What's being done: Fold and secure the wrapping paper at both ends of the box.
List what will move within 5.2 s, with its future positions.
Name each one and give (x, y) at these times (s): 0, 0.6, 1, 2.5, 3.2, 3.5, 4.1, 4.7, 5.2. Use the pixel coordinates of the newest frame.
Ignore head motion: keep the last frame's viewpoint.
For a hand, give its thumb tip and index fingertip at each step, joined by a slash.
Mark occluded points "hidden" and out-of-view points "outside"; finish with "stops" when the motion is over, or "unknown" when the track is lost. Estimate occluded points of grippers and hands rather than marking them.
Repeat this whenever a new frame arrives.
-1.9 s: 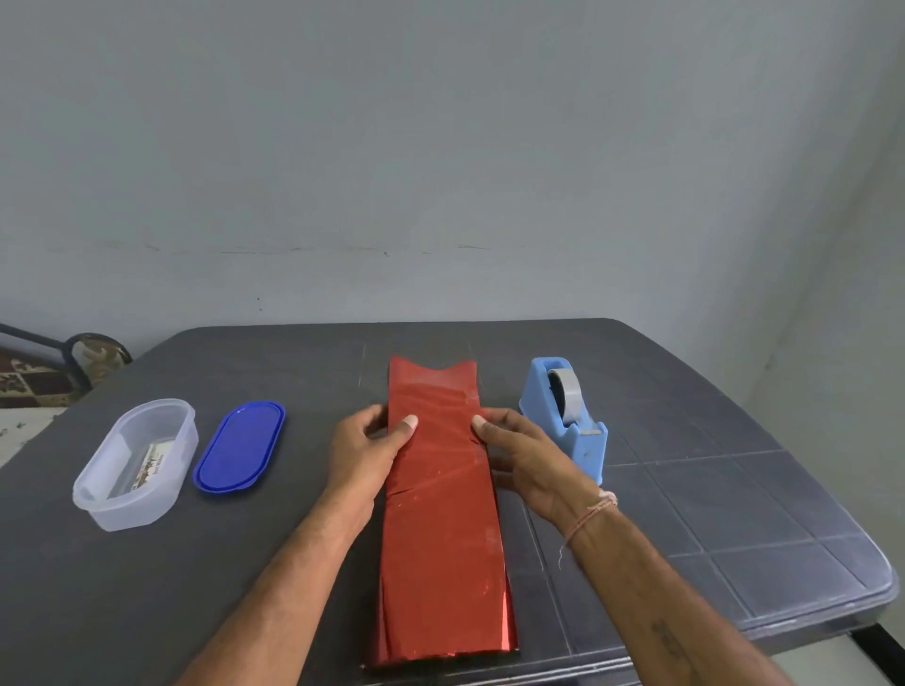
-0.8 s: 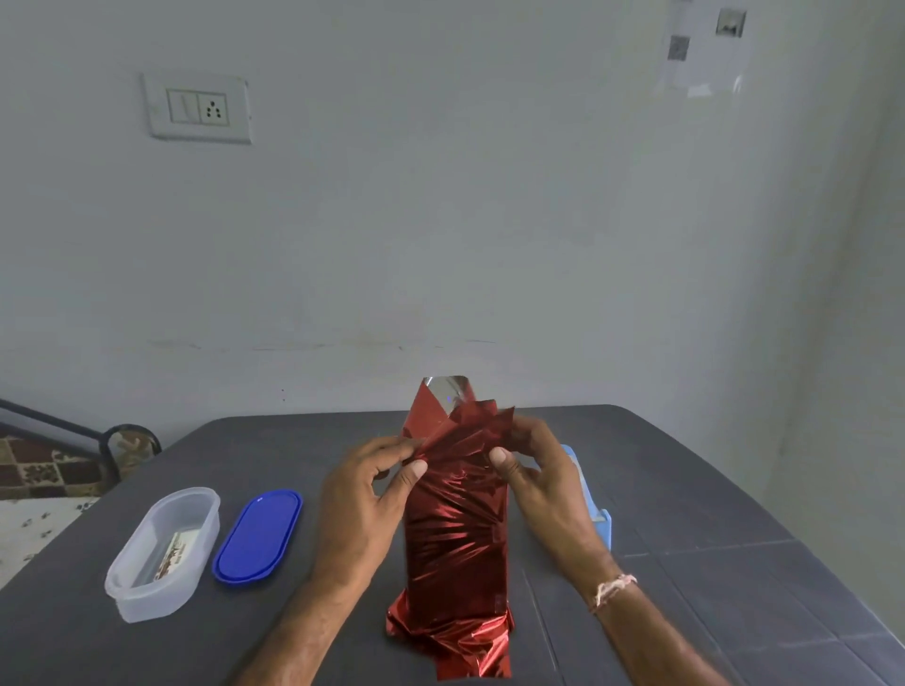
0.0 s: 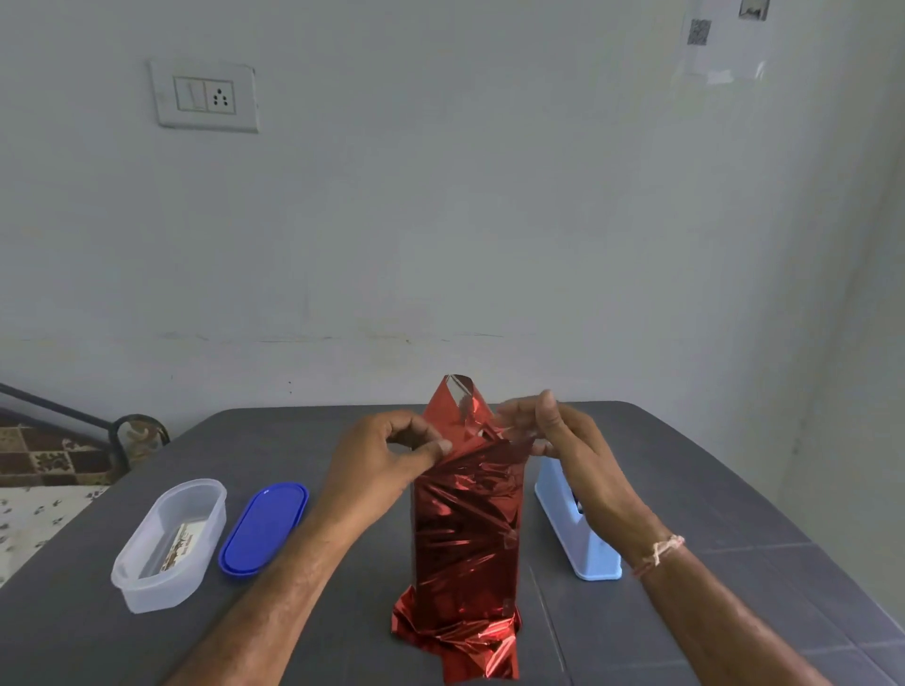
left hand: (453, 444)/(443, 449) (448, 446)/(450, 441) (451, 451)/(450, 441) (473, 474)/(465, 435) (479, 472)/(475, 429) (486, 452)/(477, 427) (492, 476)/(476, 436) (493, 483)/(475, 440) (485, 479)/(475, 438)
right hand: (548, 386)/(501, 413) (509, 421)/(495, 420) (476, 498)/(488, 410) (475, 487)/(467, 423) (476, 491)/(458, 436) (479, 490)/(460, 440) (484, 501)/(470, 438) (546, 448)/(541, 433) (599, 501)/(608, 518)

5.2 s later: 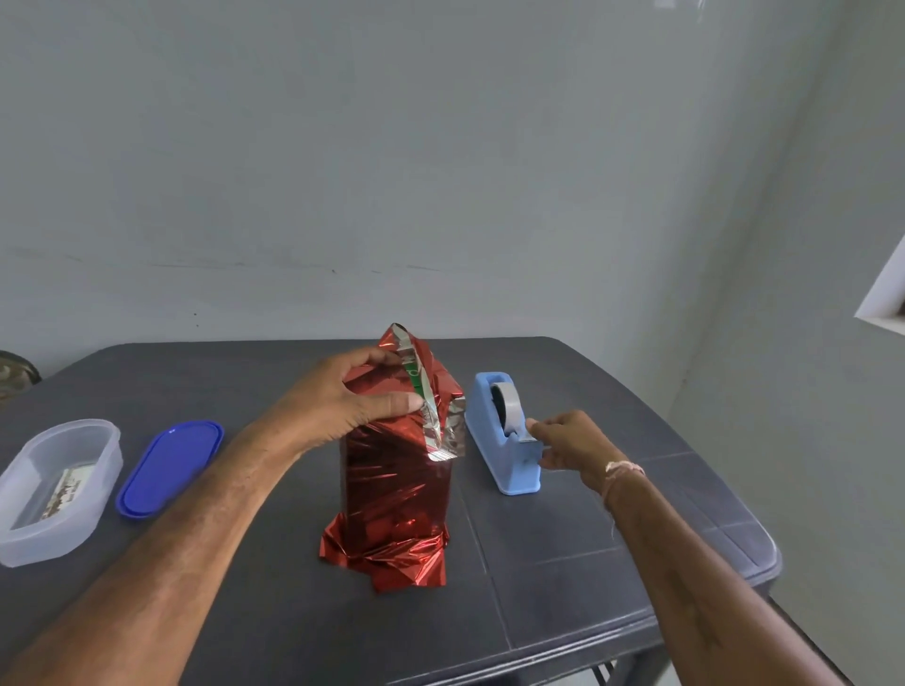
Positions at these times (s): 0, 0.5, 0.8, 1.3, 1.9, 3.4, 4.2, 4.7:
piece of clear tape: hidden hidden hidden (531, 440) (531, 451) (398, 361) hidden hidden
right hand: (526, 425)/(533, 440) (518, 424)/(528, 429) (523, 436)/(527, 445) (529, 443)/(529, 462) (528, 452)/(524, 463) (392, 359)/(406, 364) (384, 376)/(407, 364) (385, 380)/(415, 353)

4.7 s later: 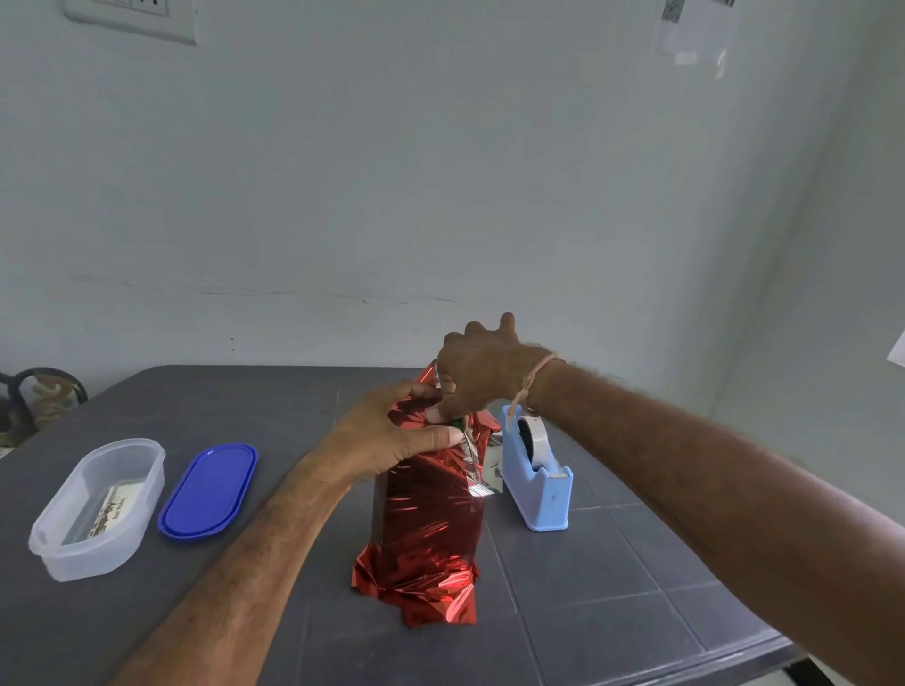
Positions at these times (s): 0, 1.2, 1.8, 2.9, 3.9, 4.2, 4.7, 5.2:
left hand: (461, 435)/(447, 397) (460, 438)/(450, 400) (457, 412)/(448, 393) (453, 408)/(447, 402) (451, 401)/(447, 395) (449, 402)/(448, 398) (450, 402)/(449, 396) (440, 389)/(443, 392)
right hand: (423, 412)/(452, 386) (415, 407)/(453, 367) (490, 398)/(479, 399) (474, 399)/(489, 409) (501, 401)/(485, 384) (489, 406)/(470, 406) (475, 362)/(459, 355) (486, 408)/(465, 389)

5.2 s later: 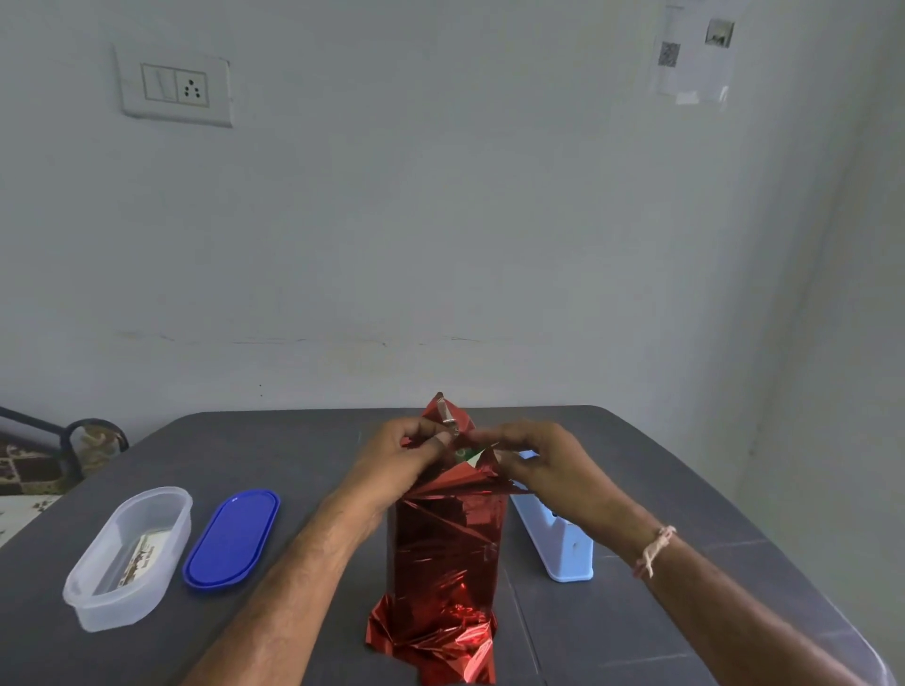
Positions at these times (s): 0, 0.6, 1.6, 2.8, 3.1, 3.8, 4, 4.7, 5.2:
left hand: (448, 435)/(451, 438) (436, 403)/(442, 395) (435, 401)/(427, 385) (461, 453)/(461, 428) (458, 460)/(458, 431) (445, 462)/(435, 461) (453, 473)/(446, 460) (454, 481)/(445, 442) (453, 479)/(437, 430)
right hand: (493, 453)/(472, 434) (483, 462)/(466, 431) (488, 470)/(455, 446) (439, 504)/(465, 466) (472, 453)/(470, 461) (465, 454)/(465, 452) (464, 460)/(464, 457) (458, 478)/(446, 427) (451, 486)/(435, 442)

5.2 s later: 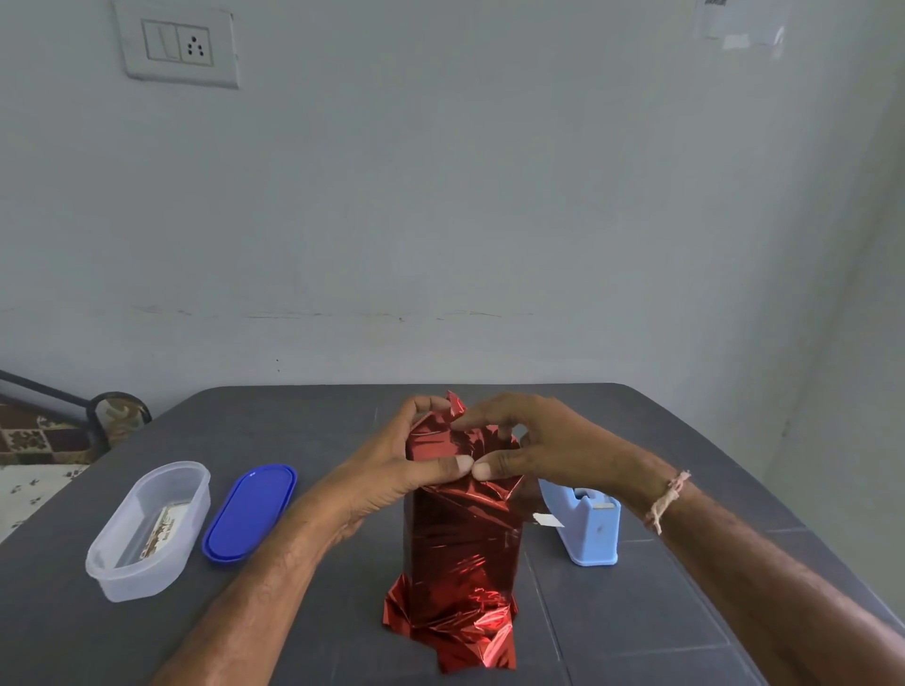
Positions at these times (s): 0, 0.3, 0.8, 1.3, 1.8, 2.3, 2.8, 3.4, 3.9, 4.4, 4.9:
piece of clear tape: hidden hidden hidden hidden hidden hidden hidden (605, 509) (606, 514) (606, 523) (568, 451)
left hand: (474, 463)/(456, 410) (472, 437)/(468, 407) (481, 466)/(474, 424) (487, 484)/(468, 424) (483, 481)/(474, 428) stops
right hand: (471, 470)/(453, 422) (470, 473)/(456, 419) (466, 490)/(476, 405) (478, 499)/(497, 413) (590, 465)/(604, 462) (595, 490)/(605, 500) (599, 492)/(599, 502) (603, 509)/(599, 531) (604, 515)/(595, 527) (604, 525)/(597, 539) (562, 453)/(559, 484)

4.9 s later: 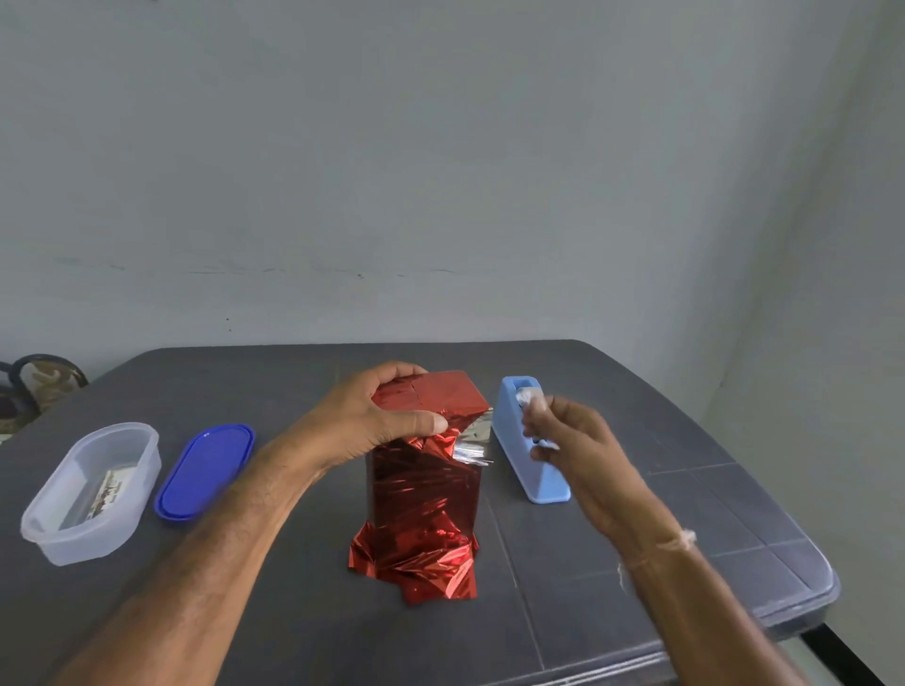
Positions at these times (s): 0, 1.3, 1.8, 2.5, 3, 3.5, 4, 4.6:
left hand: (442, 425)/(432, 379) (446, 426)/(434, 378) (450, 427)/(432, 377) (443, 428)/(433, 382) (447, 426)/(427, 370) (448, 429)/(434, 373) (435, 399)/(422, 363) (445, 378)/(439, 351)
right hand: (522, 397)/(519, 428) (402, 399)/(427, 388) unknown

